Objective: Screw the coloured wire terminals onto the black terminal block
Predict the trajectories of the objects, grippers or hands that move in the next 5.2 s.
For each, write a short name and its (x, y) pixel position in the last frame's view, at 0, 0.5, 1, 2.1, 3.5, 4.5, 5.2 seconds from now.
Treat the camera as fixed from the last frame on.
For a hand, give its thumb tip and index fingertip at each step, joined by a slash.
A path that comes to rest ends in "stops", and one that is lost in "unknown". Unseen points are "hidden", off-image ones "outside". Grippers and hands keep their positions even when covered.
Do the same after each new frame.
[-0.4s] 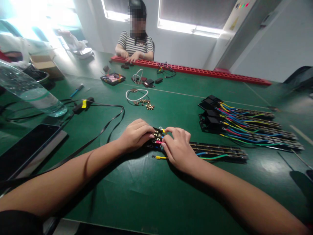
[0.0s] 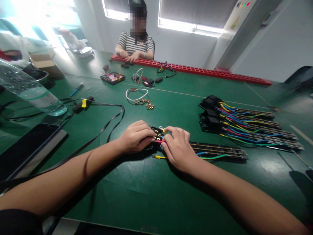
left hand: (153, 138)/(155, 137) (155, 140)/(155, 140) (155, 141)/(157, 139) (154, 139)/(157, 139) (149, 140)/(154, 135) (145, 134)/(153, 134) (157, 136)/(160, 132)

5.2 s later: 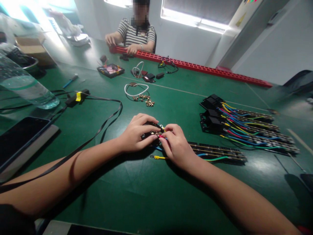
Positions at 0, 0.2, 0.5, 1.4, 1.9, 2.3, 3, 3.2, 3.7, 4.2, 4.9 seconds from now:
black terminal block: (155, 133) (155, 133) (156, 132) (155, 127) stops
left hand: (156, 136)/(160, 131) (155, 135)/(159, 132) (155, 136)/(158, 130) (158, 138)/(155, 134) stops

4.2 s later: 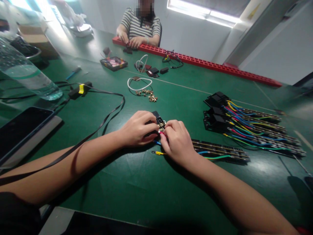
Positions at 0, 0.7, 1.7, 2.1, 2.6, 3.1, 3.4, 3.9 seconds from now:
right hand: (164, 134)/(164, 133) (164, 133)/(164, 133) (163, 134)/(163, 129) (163, 134)/(164, 133) (165, 135)/(167, 134) (165, 135)/(167, 135) (163, 141)/(166, 141) (150, 167)/(157, 170)

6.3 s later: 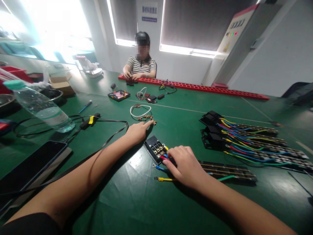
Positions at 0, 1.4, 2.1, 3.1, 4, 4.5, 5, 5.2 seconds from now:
left hand: (145, 128)/(153, 121) (149, 130)/(148, 131) (149, 130)/(149, 129) (151, 131)/(150, 132) (157, 129)/(157, 133) (156, 140)/(157, 143) (158, 143)/(158, 142) (159, 143)/(158, 141)
right hand: (165, 160)/(169, 160) (164, 161)/(168, 159) (164, 159)/(168, 159) (164, 157)/(169, 159) (167, 156)/(170, 156) (170, 152)/(171, 151) (168, 153)/(169, 152) (168, 153)/(169, 154)

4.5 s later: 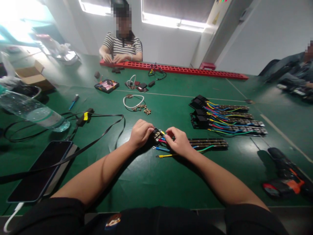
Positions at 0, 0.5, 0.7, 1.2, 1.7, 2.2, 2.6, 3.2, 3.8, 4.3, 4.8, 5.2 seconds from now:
left hand: (153, 128)/(154, 130) (155, 130)/(155, 129) (155, 129)/(155, 128) (156, 130)/(155, 130) (156, 131)/(155, 131) (155, 130)/(157, 128) (155, 131)/(157, 128) (157, 132)/(158, 130) stops

